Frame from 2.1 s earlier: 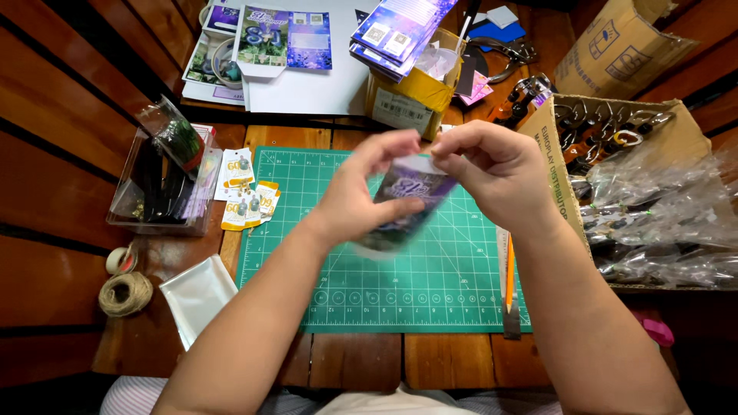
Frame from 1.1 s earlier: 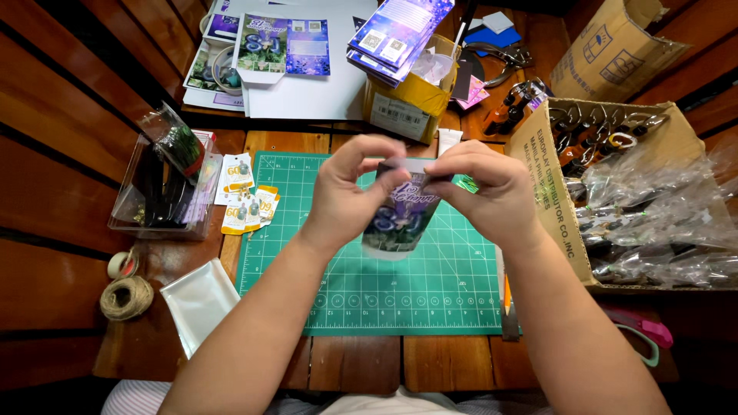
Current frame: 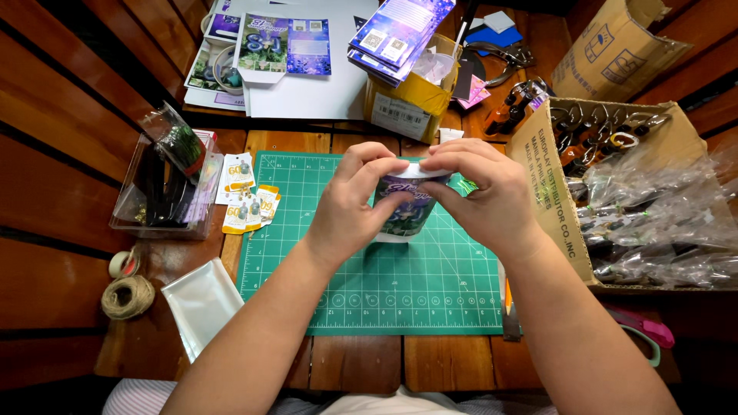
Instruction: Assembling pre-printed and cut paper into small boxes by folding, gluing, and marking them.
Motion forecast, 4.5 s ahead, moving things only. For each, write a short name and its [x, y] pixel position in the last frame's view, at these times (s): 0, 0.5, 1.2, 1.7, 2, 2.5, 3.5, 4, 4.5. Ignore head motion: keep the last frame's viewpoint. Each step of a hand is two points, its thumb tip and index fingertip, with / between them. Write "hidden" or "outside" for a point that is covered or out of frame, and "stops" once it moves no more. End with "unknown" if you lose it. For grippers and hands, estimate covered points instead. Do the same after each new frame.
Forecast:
purple printed paper packet: [406, 203] [404, 209] [397, 197] [388, 207] [390, 192] [390, 189] [394, 202] [402, 195] [403, 213]
left hand: [410, 191]/[405, 160] [408, 188]/[406, 182] [419, 227]/[399, 139] [396, 245]/[435, 186] [403, 238]/[427, 180] [413, 234]/[429, 175] [416, 239]/[427, 198] [422, 209]/[437, 182] [421, 196]/[420, 164]
right hand: [417, 180]/[426, 165] [419, 182]/[421, 178] [420, 180]/[421, 178] [415, 185]/[418, 180] [415, 189]/[415, 193] [411, 187]/[405, 190] [407, 211]/[411, 203] [424, 194]/[429, 193] [436, 198]/[443, 182]

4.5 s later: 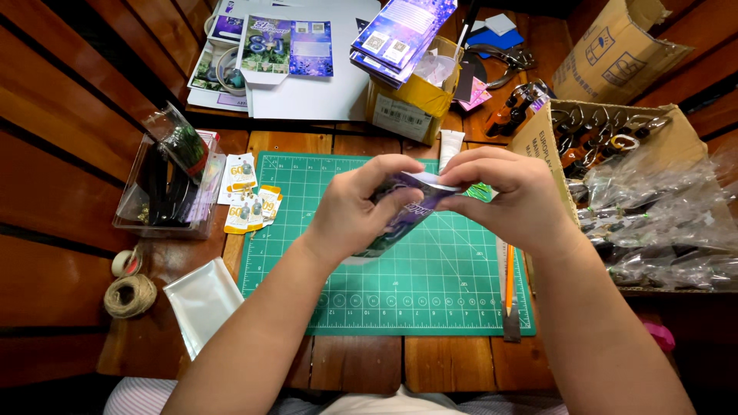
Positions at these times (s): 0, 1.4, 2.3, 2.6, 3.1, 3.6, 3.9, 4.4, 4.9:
purple printed paper packet: [404, 213] [409, 204] [418, 231] [430, 227] [406, 215] [412, 233] [407, 230] [380, 231] [344, 237]
B-7000 glue tube: [450, 146] [450, 146] [450, 146] [450, 146] [450, 146] [450, 146] [450, 146] [450, 147] [458, 175]
small white glue cap: hidden hidden [446, 183] [446, 183] [446, 183] [446, 183] [446, 183] [449, 197] [454, 213]
left hand: [422, 197]/[421, 165] [420, 180]/[411, 163] [416, 262]/[427, 193] [433, 294]/[449, 201] [428, 265]/[431, 187] [431, 278]/[443, 198] [420, 266]/[434, 199] [394, 267]/[392, 198] [410, 261]/[411, 208]
right hand: [437, 199]/[444, 182] [432, 184]/[436, 159] [453, 208]/[461, 186] [472, 211]/[474, 171] [489, 235]/[491, 220] [452, 223]/[451, 223] [450, 218]/[448, 224] [433, 156]/[456, 147] [452, 170]/[453, 164]

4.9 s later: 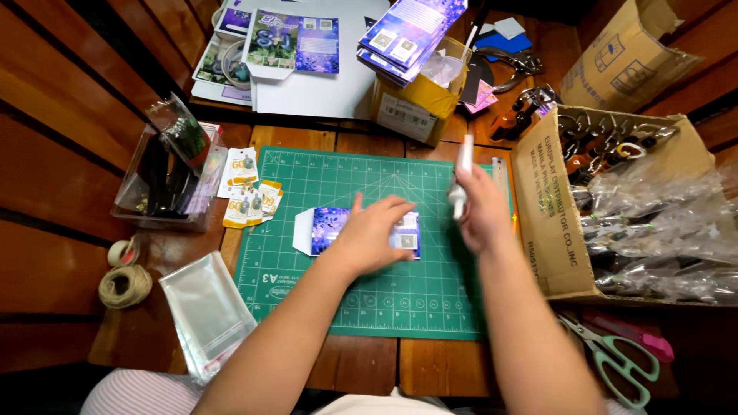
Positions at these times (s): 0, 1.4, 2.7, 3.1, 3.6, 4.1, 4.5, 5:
purple printed paper packet: [344, 232] [344, 232] [344, 232] [390, 237] [383, 234] [397, 225] [401, 224] [403, 225]
B-7000 glue tube: [462, 175] [475, 220] [474, 221] [471, 214] [493, 207] [513, 191] [508, 190] [498, 186]
small white glue cap: [457, 213] [438, 215] [349, 190] stops
left hand: [410, 259]/[414, 206] [437, 206]/[425, 218] [377, 271]/[397, 212] [405, 264]/[422, 203] [407, 270]/[403, 208] [415, 270]/[417, 199] [423, 268]/[426, 196] [425, 268]/[428, 199]
right hand: [457, 169]/[458, 164] [469, 214]/[462, 205] [464, 217]/[459, 203] [477, 209]/[463, 197] [473, 204]/[471, 186] [463, 195]/[473, 176] [458, 192]/[464, 182] [447, 189]/[456, 184]

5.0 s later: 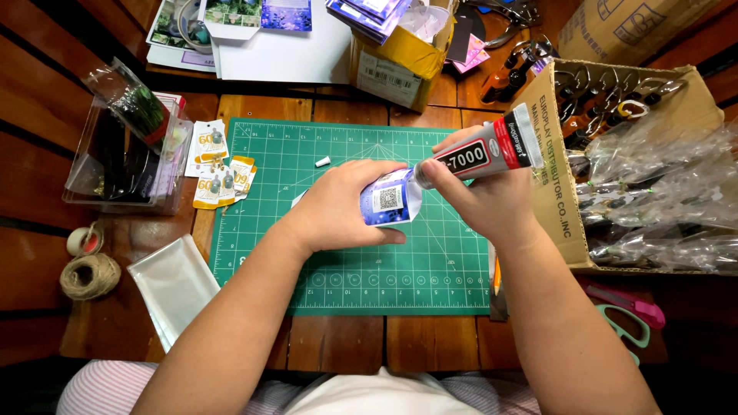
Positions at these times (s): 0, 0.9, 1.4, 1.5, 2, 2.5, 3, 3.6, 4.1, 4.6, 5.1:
B-7000 glue tube: [482, 151] [479, 150] [484, 146] [485, 146] [487, 143] [492, 141] [512, 135] [486, 163] [483, 163] stops
left hand: [405, 245]/[408, 168] [404, 243]/[408, 167] [404, 243]/[407, 166] [404, 243]/[407, 166] [405, 243]/[408, 166] [406, 244]/[408, 167] [405, 239]/[406, 160] [409, 239]/[409, 158] [410, 239]/[408, 158] [411, 235]/[408, 157] [412, 230]/[407, 154]
right hand: [426, 156]/[437, 150] [427, 153]/[437, 148] [430, 150]/[438, 147] [429, 151]/[439, 146] [435, 145]/[443, 142] [440, 144]/[448, 141] [451, 134]/[456, 129] [430, 162]/[446, 152] [433, 160]/[445, 149] [427, 163]/[440, 156] [428, 164]/[438, 156]

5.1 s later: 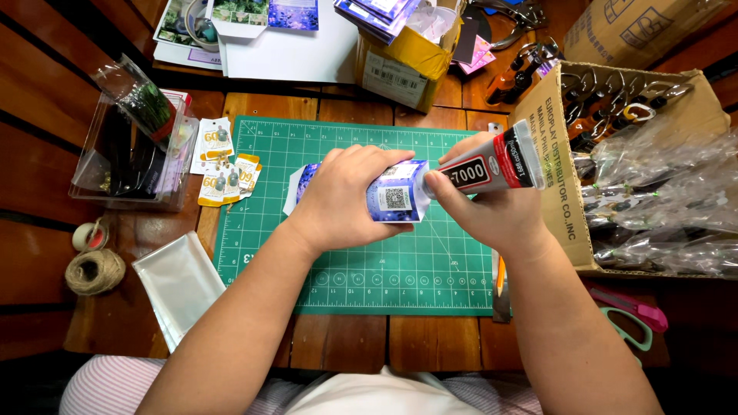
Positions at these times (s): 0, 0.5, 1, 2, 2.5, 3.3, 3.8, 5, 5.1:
B-7000 glue tube: [484, 166] [484, 167] [482, 168] [483, 172] [482, 174] [485, 175] [489, 180] [542, 154] [534, 154]
left hand: [417, 231]/[413, 155] [416, 225]/[413, 148] [399, 212]/[411, 145] [400, 198]/[411, 137] [400, 193]/[412, 135] [398, 195]/[412, 136] [397, 195]/[410, 134] [410, 231]/[408, 152] [414, 235]/[410, 160]
right hand: [435, 165]/[445, 158] [433, 167]/[443, 160] [431, 169]/[441, 162] [427, 172]/[438, 167] [425, 173]/[435, 167] [426, 176]/[435, 170] [428, 181]/[437, 178] [492, 144]/[497, 135] [477, 143]/[486, 134]

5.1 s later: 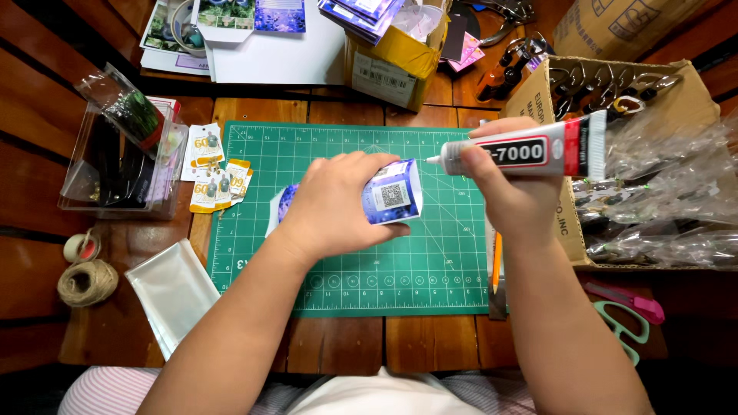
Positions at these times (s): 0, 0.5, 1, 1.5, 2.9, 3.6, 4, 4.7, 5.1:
B-7000 glue tube: [521, 151] [503, 154] [501, 153] [501, 156] [499, 170] [500, 173] [499, 175] [501, 179] [502, 181]
left hand: [405, 236]/[399, 160] [407, 236]/[402, 162] [410, 237]/[403, 162] [408, 235]/[403, 158] [409, 228]/[399, 153] [405, 215]/[400, 140] [403, 213]/[400, 140] [394, 206]/[399, 136] [392, 205]/[399, 136]
right hand: [464, 142]/[473, 133] [450, 145]/[463, 141] [449, 146]/[462, 139] [444, 153]/[456, 150] [441, 168]/[450, 163] [442, 172]/[451, 168] [438, 174]/[448, 171] [437, 180]/[447, 178] [439, 183]/[447, 180]

